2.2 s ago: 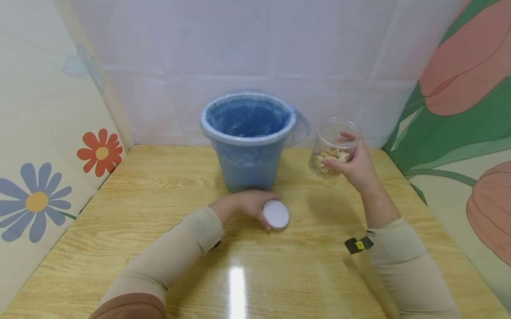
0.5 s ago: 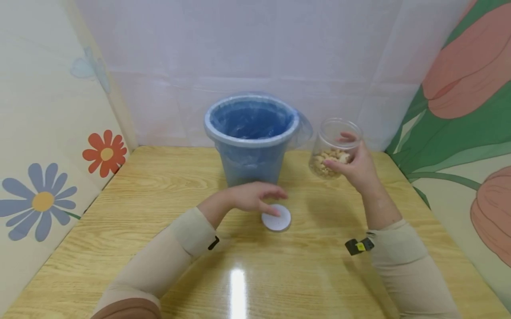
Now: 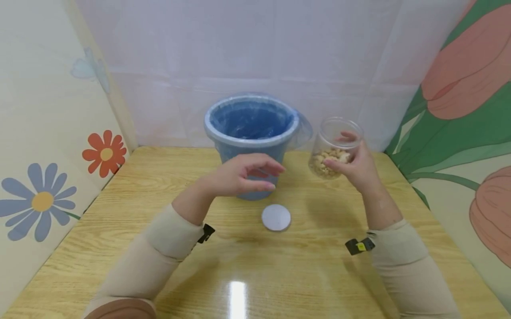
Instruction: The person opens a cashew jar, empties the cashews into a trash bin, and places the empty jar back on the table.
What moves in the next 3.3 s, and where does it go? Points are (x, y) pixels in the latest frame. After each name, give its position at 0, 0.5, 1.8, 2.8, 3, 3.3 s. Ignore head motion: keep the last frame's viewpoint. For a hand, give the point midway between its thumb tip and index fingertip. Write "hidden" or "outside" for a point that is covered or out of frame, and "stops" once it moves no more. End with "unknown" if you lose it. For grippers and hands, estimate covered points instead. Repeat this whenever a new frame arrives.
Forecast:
clear plastic jar: (335, 148) (337, 146) (337, 146) (333, 136) (331, 129) (331, 113)
cashews: (330, 162) (332, 161) (332, 160) (328, 148) (328, 142) (328, 127)
left hand: (269, 180) (236, 134) (199, 113) (204, 114) stops
right hand: (325, 146) (326, 144) (325, 145) (323, 133) (321, 126) (319, 111)

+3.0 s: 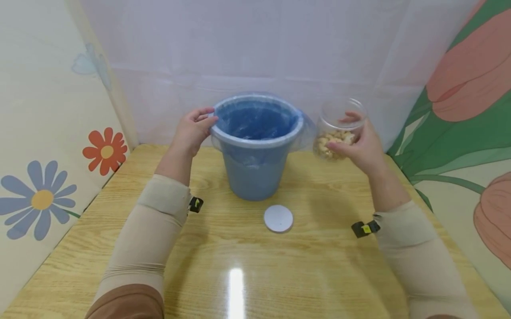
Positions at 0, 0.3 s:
clear plastic jar: (339, 130) (338, 114)
cashews: (335, 144) (335, 129)
right hand: (328, 127) (327, 112)

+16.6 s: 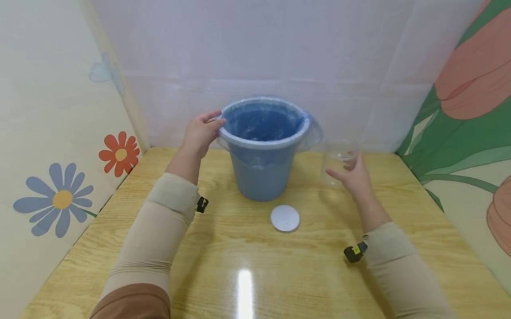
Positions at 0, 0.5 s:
clear plastic jar: (339, 164) (328, 175)
right hand: (330, 160) (320, 171)

